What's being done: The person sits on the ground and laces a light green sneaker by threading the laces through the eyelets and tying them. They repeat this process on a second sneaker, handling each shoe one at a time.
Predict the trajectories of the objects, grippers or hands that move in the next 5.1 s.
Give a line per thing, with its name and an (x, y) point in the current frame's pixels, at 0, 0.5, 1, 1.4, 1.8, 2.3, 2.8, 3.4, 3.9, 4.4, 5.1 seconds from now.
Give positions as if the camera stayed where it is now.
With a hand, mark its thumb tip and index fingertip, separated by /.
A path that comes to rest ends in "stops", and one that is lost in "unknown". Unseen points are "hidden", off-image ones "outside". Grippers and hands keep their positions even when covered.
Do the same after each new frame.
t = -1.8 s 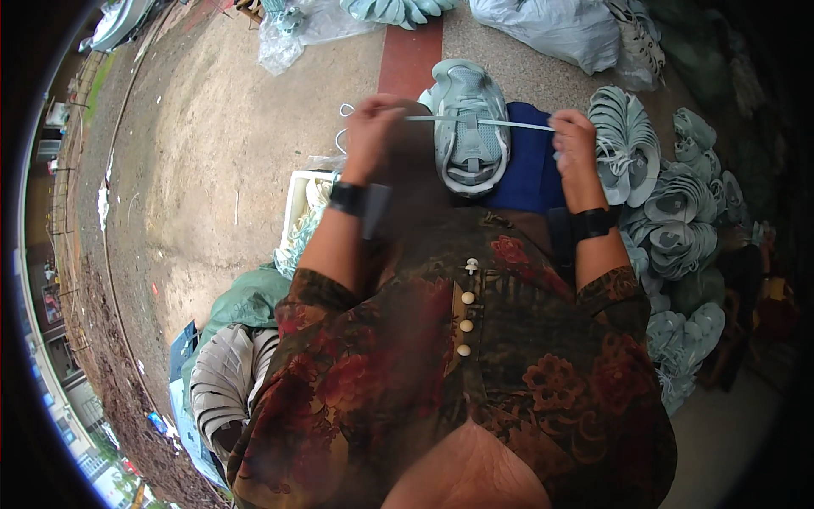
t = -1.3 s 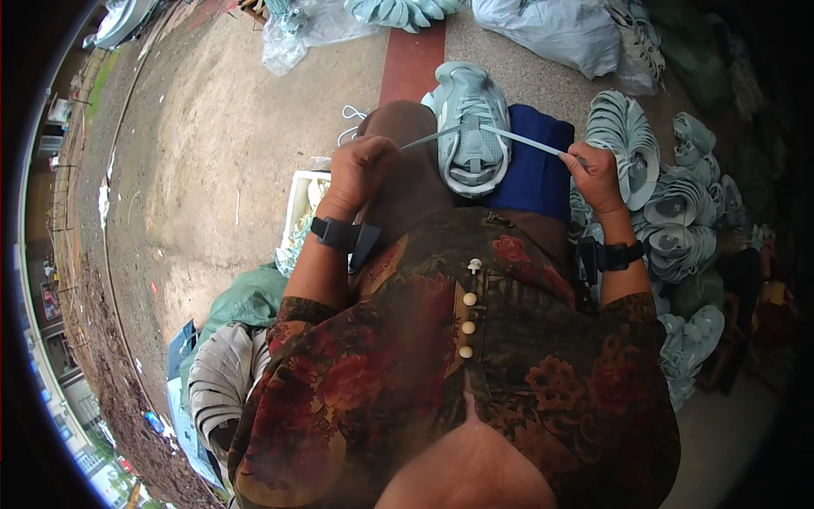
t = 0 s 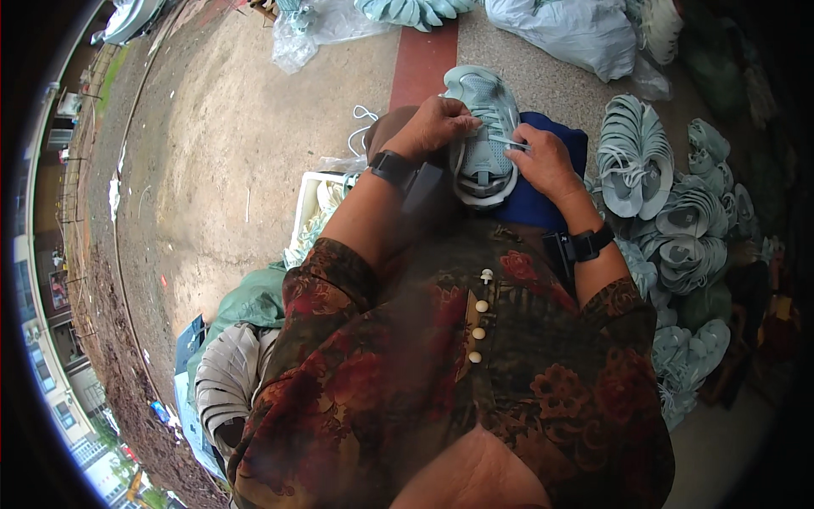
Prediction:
left hand: (479, 126)/(466, 129) (470, 142)/(457, 125) (468, 151)/(457, 147) (472, 147)/(462, 141) (466, 141)/(459, 137) (460, 134)/(455, 131) (448, 158)/(445, 143) (464, 144)/(462, 134) (468, 150)/(466, 136) (467, 133)/(461, 131) (467, 133)/(464, 134)
right hand: (512, 152)/(520, 144) (575, 154)/(564, 143) (505, 133)/(499, 123) (499, 129)/(500, 124) (504, 123)/(503, 118) (504, 127)/(505, 124) (505, 140)/(518, 138) (512, 147)/(524, 153) (505, 152)/(518, 152) (500, 146)/(512, 144) (511, 137)/(524, 152)

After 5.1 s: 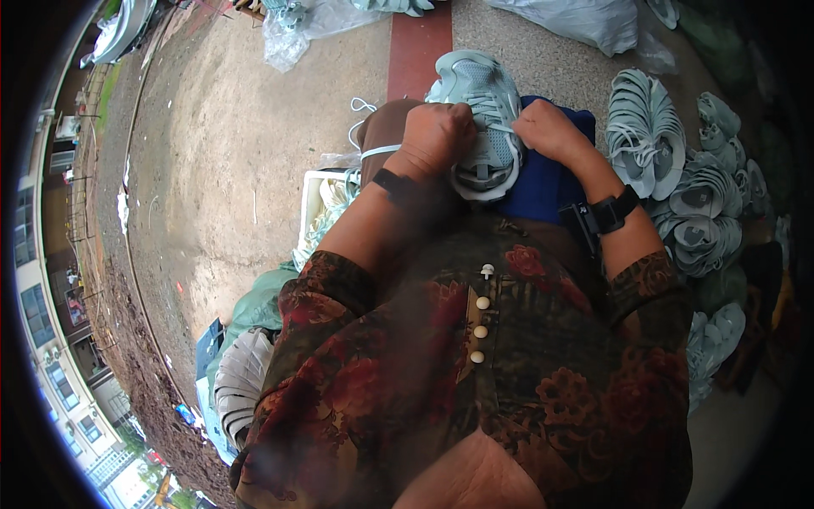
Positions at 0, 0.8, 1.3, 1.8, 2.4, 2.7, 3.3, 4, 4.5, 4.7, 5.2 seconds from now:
light green sneaker upper stack: (483, 125) (481, 126) (481, 126) (481, 126) (481, 126) (481, 126) (481, 126) (478, 122) (481, 108) (479, 104) (473, 118)
light green shoelace: (488, 116) (482, 115) (483, 120) (482, 117) (483, 108) (482, 110) (481, 112) (484, 109) (502, 111) (501, 110) (459, 116)
left hand: (465, 123)/(461, 124) (455, 129)/(446, 123) (439, 147)/(440, 146) (340, 170)/(340, 172) (339, 237)/(336, 239) (348, 228)/(343, 243) (452, 136)/(442, 147) (480, 148)/(477, 146) (492, 135)/(490, 120) (499, 131)/(494, 124) (421, 136)/(422, 140)
right hand: (512, 124)/(528, 139) (539, 137)/(535, 137) (549, 131)/(543, 132) (626, 180)/(625, 176) (639, 244)/(638, 244) (619, 212)/(622, 218) (516, 118)/(524, 125) (505, 120)/(516, 122) (508, 124)/(508, 121) (508, 126)/(511, 126) (477, 140)/(474, 126)

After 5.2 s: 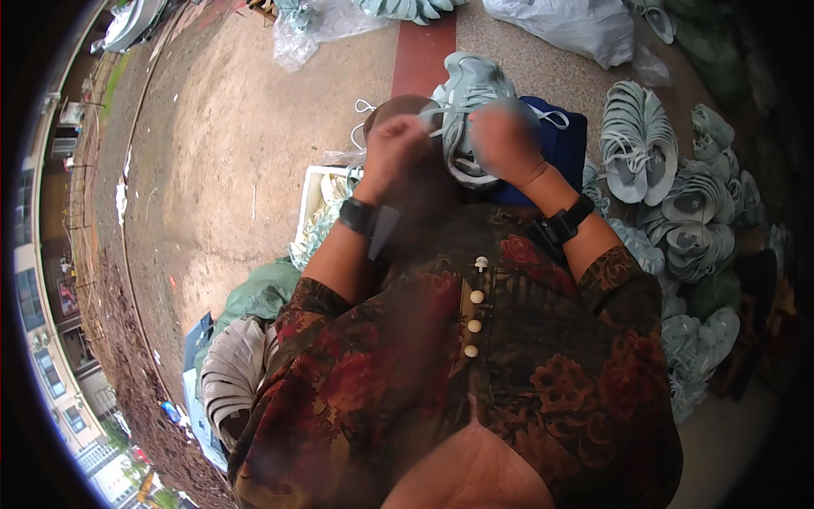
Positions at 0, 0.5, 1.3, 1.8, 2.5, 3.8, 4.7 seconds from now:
light green sneaker upper stack: (473, 112) (473, 108) (473, 105) (472, 98) (477, 94) (478, 121) (478, 121)
light green shoelace: (460, 108) (462, 109) (466, 108) (470, 104) (481, 101) (479, 121) (481, 118)
left hand: (424, 125)/(426, 129) (446, 105)/(446, 106) (454, 108)/(448, 104) (452, 121)/(442, 122) (436, 118)/(437, 115) (374, 140)/(368, 146) (329, 179)/(326, 179)
right hand: (476, 132)/(474, 119) (477, 136)/(471, 118) (475, 138)/(467, 118) (462, 133)/(458, 127) (439, 123)/(444, 122) (605, 162)/(607, 172) (632, 198)/(633, 196)

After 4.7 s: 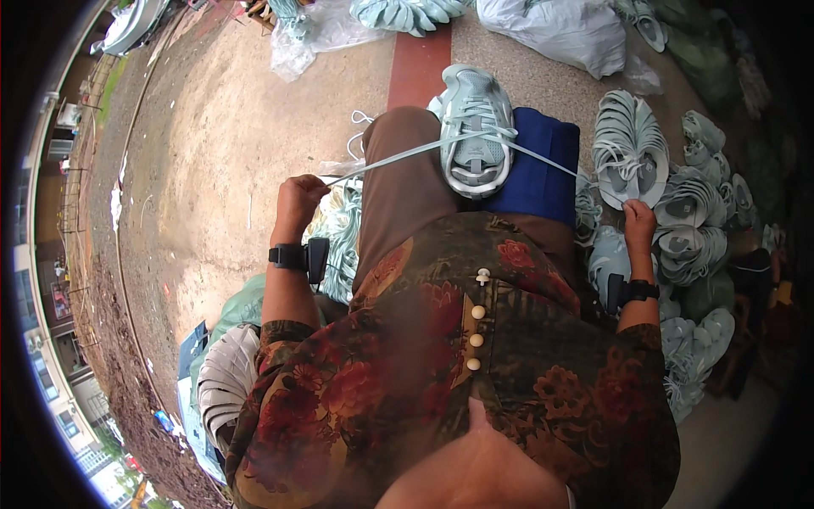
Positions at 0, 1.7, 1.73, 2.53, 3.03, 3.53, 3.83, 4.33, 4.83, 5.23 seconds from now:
light green sneaker upper stack: (476, 131) (478, 110) (479, 108) (478, 124) (470, 118) (474, 117) (471, 115) (474, 111) (475, 126) (483, 122)
left hand: (327, 188)/(324, 188) (483, 145)/(483, 148) (482, 145)/(482, 148) (395, 120)/(395, 125) (446, 134)/(445, 131) (445, 130)/(442, 127) (454, 139)/(446, 143) (438, 135)/(437, 130) (444, 142)/(437, 126) (438, 137)/(430, 126)
right hand: (624, 205)/(625, 204) (496, 149)/(499, 146) (497, 149)/(499, 147) (462, 157)/(463, 155) (461, 149)/(457, 149) (463, 153)/(454, 143) (463, 148)/(456, 143) (447, 144)/(449, 144) (474, 195)/(474, 187) (519, 164)/(520, 149)

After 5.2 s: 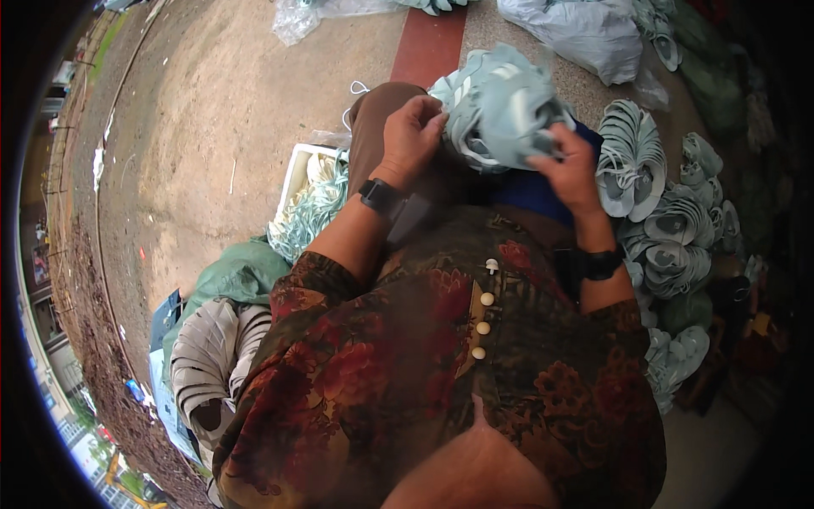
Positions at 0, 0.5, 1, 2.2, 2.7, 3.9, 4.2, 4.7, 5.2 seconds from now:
light green sneaker upper stack: (500, 111) (502, 114) (485, 109) (505, 108) (637, 164) (588, 221) hidden hidden hidden
light green sneaker upper stack: hidden hidden hidden (481, 93) (481, 93) (481, 93) (481, 93) (472, 100) (482, 21)
left hand: (448, 119)/(441, 107) (482, 167)/(488, 147) (460, 142)/(458, 127) (463, 97)/(469, 95) (500, 127)/(501, 111) (509, 111)/(499, 111) (448, 65)/(422, 75) (450, 98)/(420, 98) (438, 18)/(428, 23)
right hand: (532, 160)/(535, 145) (541, 166)/(547, 149) (506, 171)/(506, 148) (498, 178)/(501, 168) (621, 213)/(625, 207) (576, 256)/(576, 254) (600, 227)/(602, 220) (615, 170)/(619, 161) (591, 160)/(601, 151)

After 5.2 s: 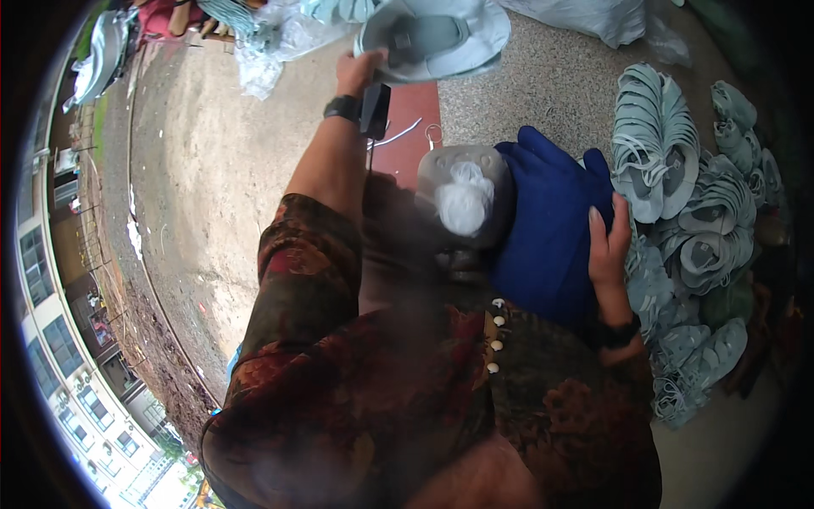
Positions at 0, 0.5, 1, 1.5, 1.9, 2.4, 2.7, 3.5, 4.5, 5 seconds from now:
light green sneaker upper stack: (432, 38) (474, 222) (465, 195) (462, 202) stops
light green shoelace: hidden hidden hidden hidden hidden hidden (348, 249) (340, 265) (401, 282) (454, 190)
left hand: (380, 52)/(374, 58) (460, 290)/(493, 290) (479, 277)/(485, 271) (451, 242)/(445, 220) (403, 246)/(402, 237) (355, 259)/(353, 255) (357, 258)/(359, 256) (345, 266)/(342, 266) (361, 267)/(356, 250) (438, 202)/(433, 198)
right hand: (595, 212)/(610, 191) (535, 246)/(532, 219) (484, 224)/(512, 199) (499, 224)/(508, 209) (506, 228)/(505, 216) (558, 228)/(551, 213) (557, 223)/(551, 210) (545, 231)/(541, 216) (448, 274)/(454, 270) (471, 184)/(480, 182)

